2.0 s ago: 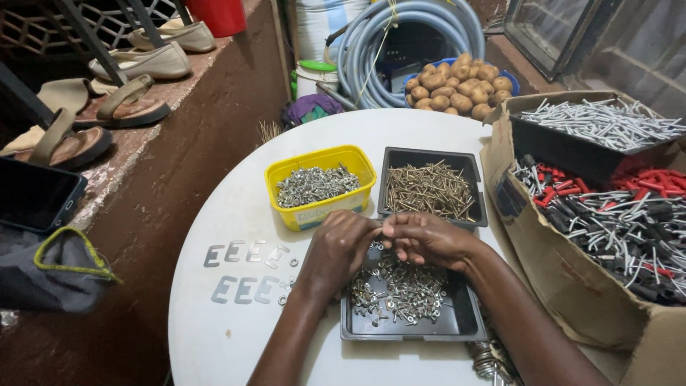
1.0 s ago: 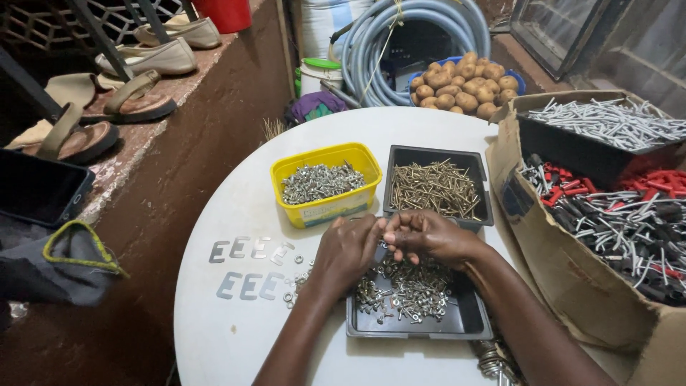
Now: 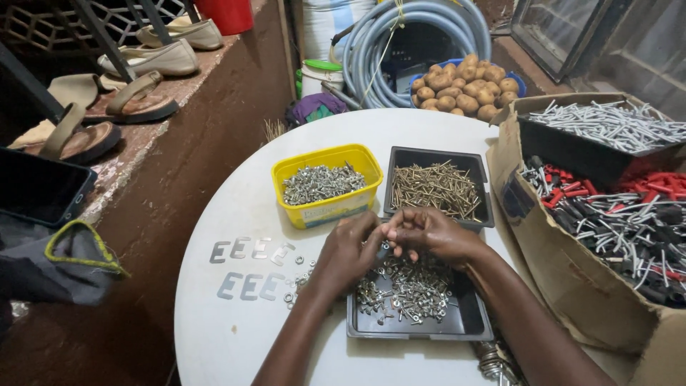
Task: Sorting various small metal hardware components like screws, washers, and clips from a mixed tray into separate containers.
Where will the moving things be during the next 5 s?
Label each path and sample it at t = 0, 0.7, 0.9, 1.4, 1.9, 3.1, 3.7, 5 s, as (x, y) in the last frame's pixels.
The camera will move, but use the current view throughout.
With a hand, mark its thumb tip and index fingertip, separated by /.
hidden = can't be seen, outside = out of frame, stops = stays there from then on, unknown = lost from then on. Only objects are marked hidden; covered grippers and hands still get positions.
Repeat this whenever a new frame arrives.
small silver screw: (385, 228) (384, 226) (386, 223) (384, 226) (383, 228) (357, 205) (298, 196) hidden
left hand: (389, 226)/(379, 237) (385, 222)/(377, 249) (383, 226)/(380, 243) (388, 222)/(380, 245) (386, 233)/(383, 240) (361, 205)/(362, 219) (302, 200)/(297, 195) (387, 258)/(387, 257)
right hand: (392, 235)/(390, 233) (389, 237)/(387, 234) (392, 233)/(389, 229) (390, 234)/(388, 232) (391, 233)/(388, 230) (389, 228)/(389, 223) (342, 248)/(335, 235) (394, 251)/(397, 245)

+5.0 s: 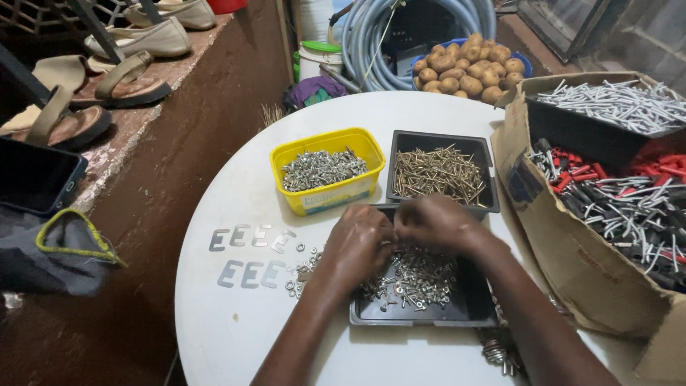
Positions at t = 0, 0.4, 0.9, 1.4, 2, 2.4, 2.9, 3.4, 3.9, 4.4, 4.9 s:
handful of silver screws: hidden hidden (385, 219) (353, 213) (372, 228) (382, 226) (395, 237) (374, 224) (382, 236) (359, 222) (373, 230)
left hand: (391, 246)/(391, 244) (386, 249)/(387, 254) (380, 209)/(397, 206) (337, 185)/(356, 190) (371, 197)/(391, 199) (377, 199)/(400, 202) (396, 209)/(418, 216) (372, 206)/(383, 209) (373, 203)/(397, 209) (362, 199)/(373, 197) (367, 199)/(392, 198)
right hand: (397, 239)/(401, 232) (431, 195)/(428, 182) (419, 188)/(417, 175) (391, 253)/(402, 242) (407, 222)/(405, 213) (440, 250)/(443, 239) (423, 218)/(416, 211) (434, 254)/(435, 243) (433, 214)/(428, 208) (422, 267)/(419, 260) (418, 213)/(417, 205)

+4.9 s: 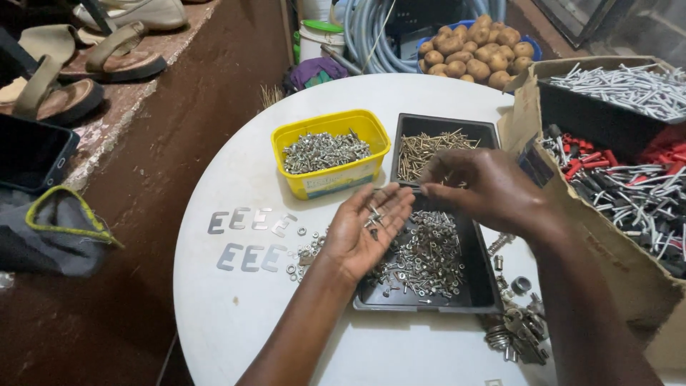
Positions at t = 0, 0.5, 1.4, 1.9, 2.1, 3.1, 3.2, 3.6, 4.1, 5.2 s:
handful of silver screws: (374, 218) (345, 206) (361, 209) (347, 206) (343, 210) (355, 211) (364, 220) (346, 215) (354, 212) (355, 214)
left hand: (369, 186)/(394, 186) (344, 175)/(350, 184) (357, 184)/(370, 185) (344, 173)/(357, 175) (334, 172)/(341, 188) (341, 172)/(378, 163) (356, 176)/(394, 174) (346, 178)/(358, 183) (351, 178)/(372, 177) (351, 178)/(374, 179)
right hand: (423, 201)/(421, 193) (383, 250)/(392, 238) (414, 197)/(407, 181) (403, 251)/(402, 243) (407, 240)/(408, 231) (405, 223)/(405, 216) (407, 207)/(407, 198) (418, 213)/(417, 207) (414, 236)/(414, 229) (419, 229)/(413, 223)

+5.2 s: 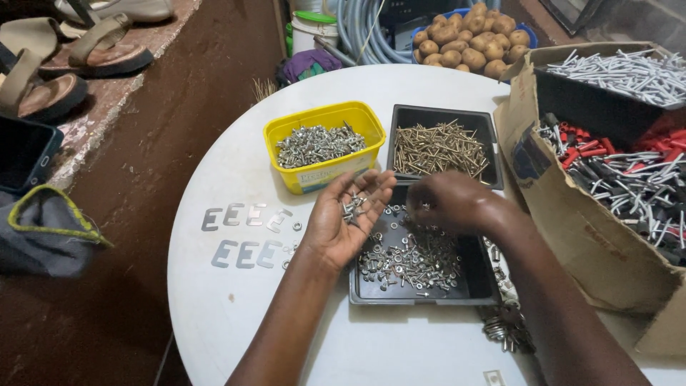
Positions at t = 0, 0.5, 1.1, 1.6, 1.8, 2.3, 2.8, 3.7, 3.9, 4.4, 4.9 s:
handful of silver screws: (353, 208) (356, 207) (353, 209) (362, 215) (370, 217) hidden hidden hidden hidden hidden hidden
left hand: (348, 172)/(371, 172) (355, 177)/(374, 177) (353, 176)/(377, 170) (369, 178)/(390, 175) (373, 182)/(398, 180) (302, 94)/(316, 108) (336, 123)/(327, 123) (406, 217)/(403, 214) (394, 213)/(386, 211) (405, 212)/(402, 209) (399, 209)/(394, 208)
right hand: (417, 222)/(411, 216) (415, 219)/(411, 210) (413, 267)/(418, 250) (424, 194)/(434, 199) (406, 188)/(405, 179) (417, 199)/(413, 191) (382, 212)/(384, 207) (422, 184)/(427, 182) (425, 193)/(425, 189) (415, 206)/(429, 193) (418, 194)/(422, 200)

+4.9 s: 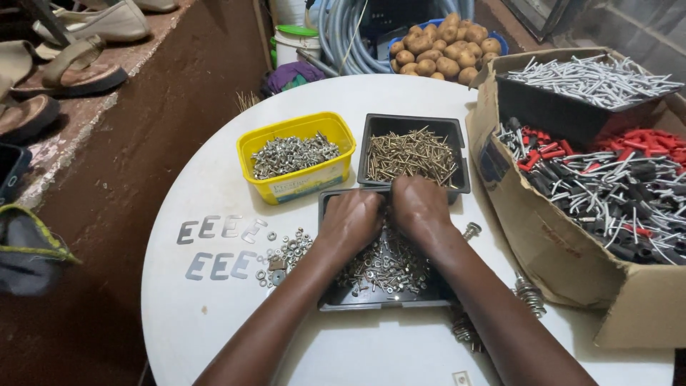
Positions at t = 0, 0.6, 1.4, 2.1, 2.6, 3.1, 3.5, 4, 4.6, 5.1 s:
few silver screws: hidden (375, 226) (341, 204) (345, 207) (345, 208) (325, 203) (319, 201) (316, 198) (324, 203) (313, 197)
left hand: (378, 215)/(373, 214) (365, 199)/(381, 201) (332, 177)/(347, 178) (336, 178)/(352, 180) (339, 177)/(356, 179) (315, 171)/(329, 175) (311, 171)/(321, 174) (303, 168)/(315, 169) (316, 170)/(330, 167) (304, 166)/(313, 173)
right hand: (397, 200)/(401, 206) (403, 186)/(413, 185) (388, 218)/(388, 212) (401, 210)/(406, 205) (387, 205)/(394, 202) (388, 209)/(383, 197) (366, 235)/(367, 226) (349, 273)/(347, 264) (369, 218)/(373, 213) (371, 207)/(372, 194)

